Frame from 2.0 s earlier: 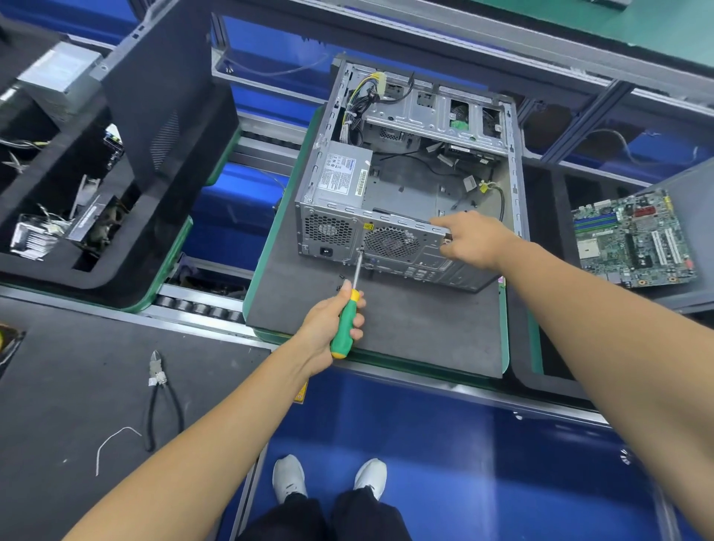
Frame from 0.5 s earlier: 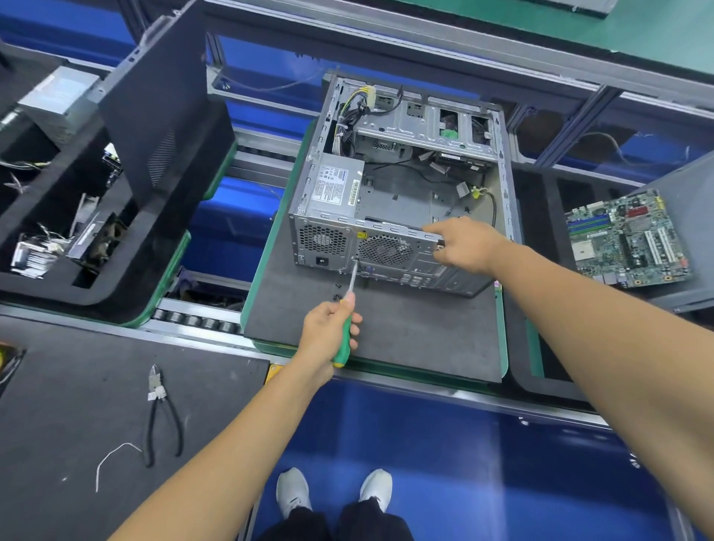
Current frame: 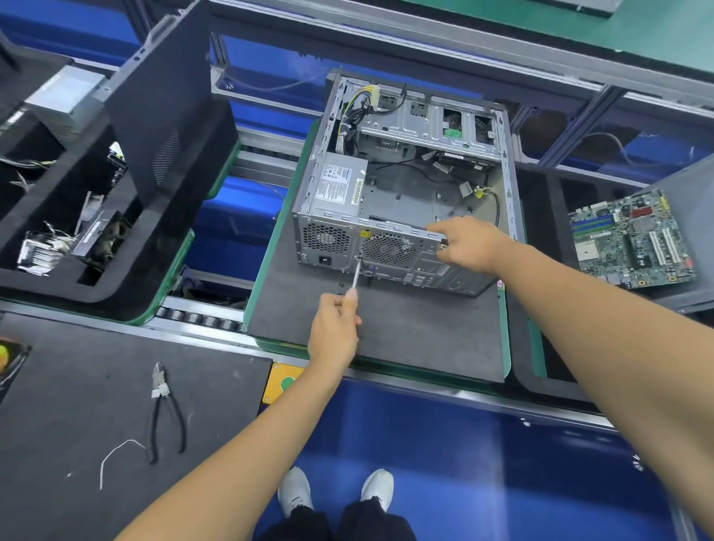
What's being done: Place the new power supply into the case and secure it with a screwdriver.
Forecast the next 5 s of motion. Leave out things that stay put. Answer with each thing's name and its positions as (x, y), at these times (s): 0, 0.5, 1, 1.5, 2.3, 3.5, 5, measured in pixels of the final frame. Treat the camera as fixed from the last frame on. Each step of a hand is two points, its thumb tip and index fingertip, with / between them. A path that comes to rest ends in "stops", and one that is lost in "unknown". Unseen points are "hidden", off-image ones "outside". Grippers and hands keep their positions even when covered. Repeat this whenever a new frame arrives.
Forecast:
green and yellow screwdriver: (354, 286) (348, 315) (348, 307) (348, 319) (339, 307) (342, 304) (347, 316)

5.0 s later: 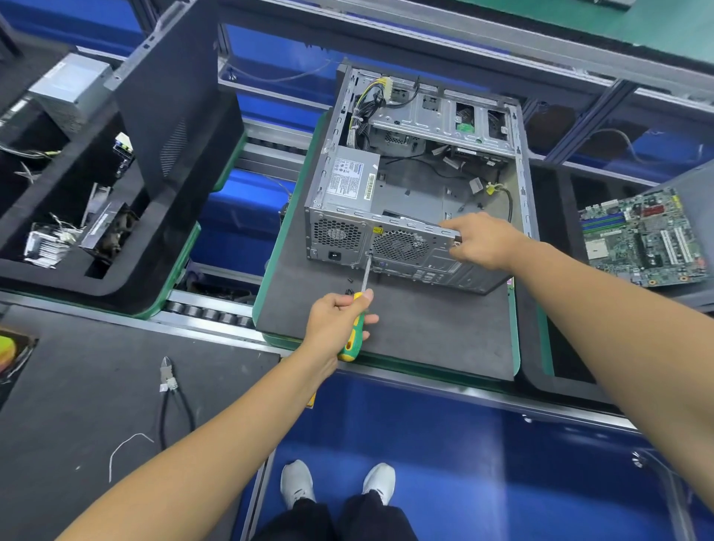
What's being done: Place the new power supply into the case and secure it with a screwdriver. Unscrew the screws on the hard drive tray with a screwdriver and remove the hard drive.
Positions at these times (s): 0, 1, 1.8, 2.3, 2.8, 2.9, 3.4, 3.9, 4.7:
green and yellow screwdriver: (358, 312) (359, 312) (354, 303) (351, 309) (334, 300) (352, 306) (433, 294) stops
left hand: (370, 291)/(358, 301) (358, 288)/(369, 304) (365, 296)/(362, 305) (363, 308)/(356, 313) (343, 306)/(334, 290) (352, 313)/(350, 293) (407, 303)/(427, 286) (454, 235)/(453, 229) (430, 221)/(431, 226)
right hand: (450, 249)/(434, 225) (451, 250)/(432, 229) (454, 252)/(457, 255) (453, 251)/(454, 252) (452, 251)/(454, 253) (446, 249)/(444, 248) (439, 249)/(435, 239) (472, 206)/(464, 213) (467, 215)/(465, 210)

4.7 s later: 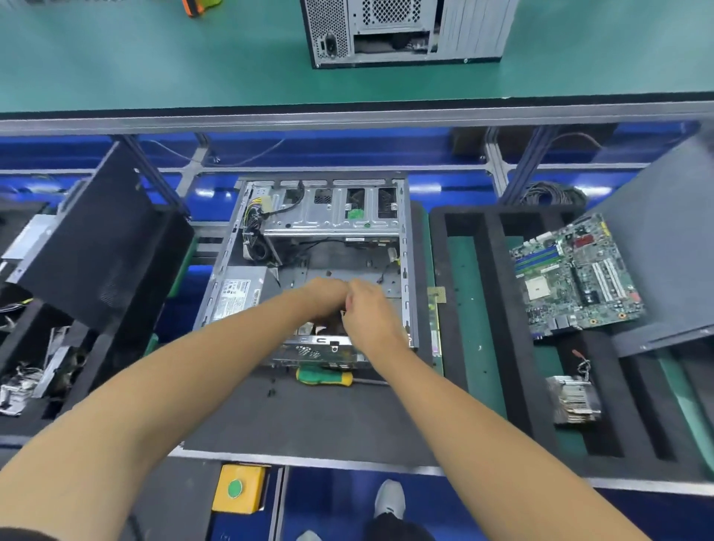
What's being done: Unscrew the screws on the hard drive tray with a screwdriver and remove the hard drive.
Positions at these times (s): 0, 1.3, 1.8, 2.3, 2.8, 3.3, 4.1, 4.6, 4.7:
black case fan: hidden (561, 325) (524, 372) (499, 388) (498, 406) (505, 422) hidden hidden hidden
left hand: (337, 309)/(341, 312) (534, 320)/(559, 312) (498, 353)/(518, 338) (483, 330)/(488, 321) (445, 312)/(447, 302) (390, 300)/(391, 282) (286, 328)/(310, 320) (305, 310)/(302, 304) (311, 339)/(313, 327)
right hand: (358, 305)/(351, 304) (555, 341)/(571, 335) (529, 386)/(544, 393) (498, 393)/(516, 398) (508, 398)/(516, 393) (449, 301)/(458, 302) (369, 284)/(369, 288) stops

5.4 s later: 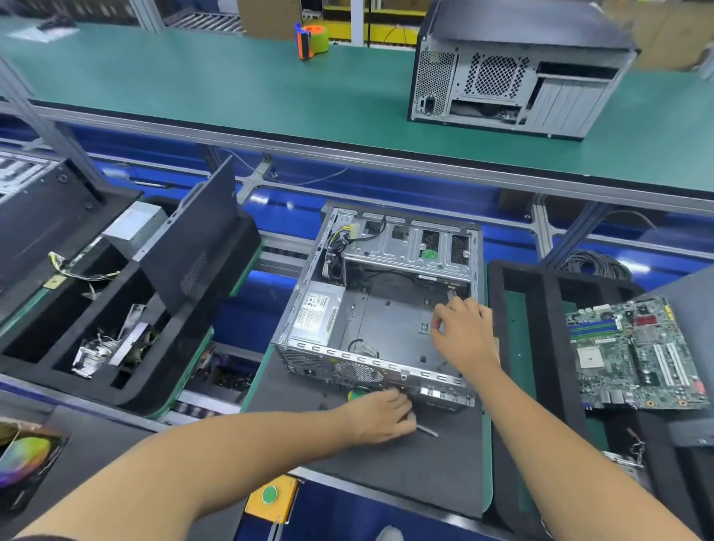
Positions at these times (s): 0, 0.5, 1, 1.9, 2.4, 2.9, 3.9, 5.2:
green and yellow screwdriver: (422, 428) (403, 369) (384, 306) (437, 237) (451, 217) (448, 213) (438, 218) (434, 219)
left hand: (395, 426)/(404, 420) (391, 394)/(403, 389) (386, 319)/(392, 292) (422, 210)/(420, 221) (428, 228)/(431, 234) (421, 231)/(427, 232) stops
right hand: (438, 324)/(436, 328) (439, 323)/(435, 326) (438, 325)/(439, 303) (416, 232)/(424, 228) (440, 209)/(448, 213) (437, 203)/(443, 208) (432, 176)/(441, 182) (416, 199)/(427, 204)

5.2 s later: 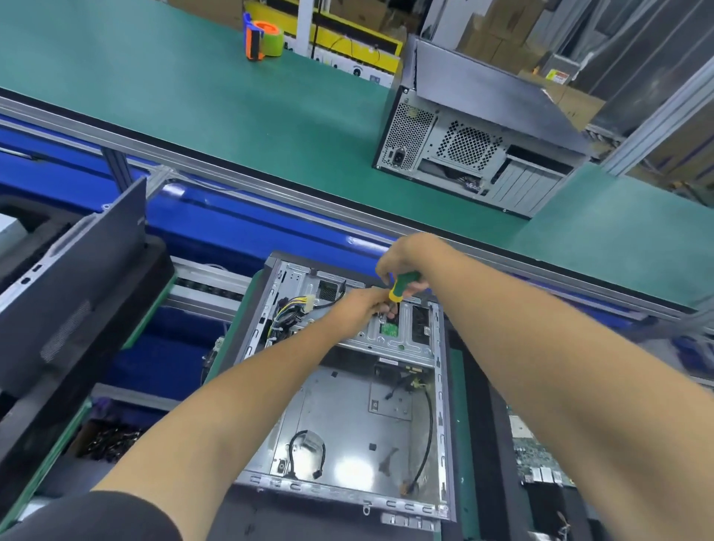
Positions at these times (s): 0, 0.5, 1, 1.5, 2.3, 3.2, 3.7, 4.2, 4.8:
left hand: (384, 303)/(389, 307) (391, 324)/(393, 305) (393, 328)/(394, 304) (390, 319)/(388, 312) (390, 323)/(384, 314) stops
right hand: (389, 278)/(403, 288) (378, 270)/(385, 271) (403, 280)/(399, 272) (399, 252)/(409, 263) (399, 284)/(409, 278) (412, 282)/(418, 284) (409, 279)/(400, 280) (404, 268)/(419, 276) (400, 290)/(397, 285)

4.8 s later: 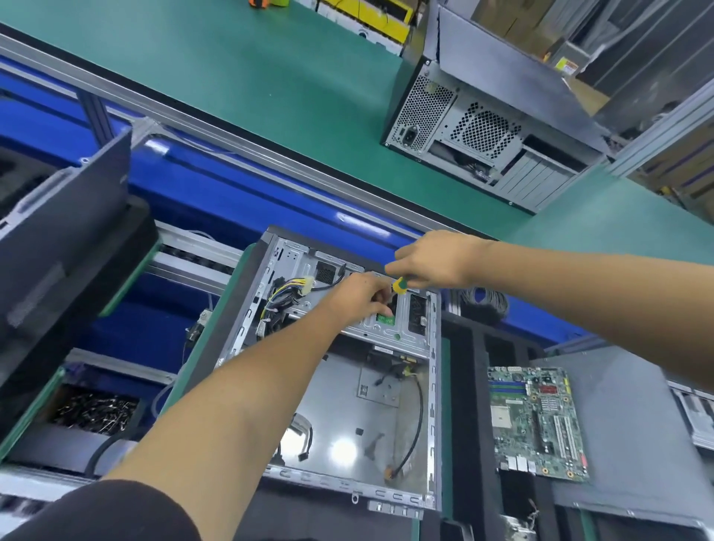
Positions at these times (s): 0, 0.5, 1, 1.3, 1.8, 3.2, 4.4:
right hand: (404, 279)/(400, 273) (412, 272)/(418, 278) (406, 278)/(405, 277) (410, 285)/(388, 283) (412, 271)/(421, 265) (403, 256)/(416, 250) (410, 257)/(420, 268)

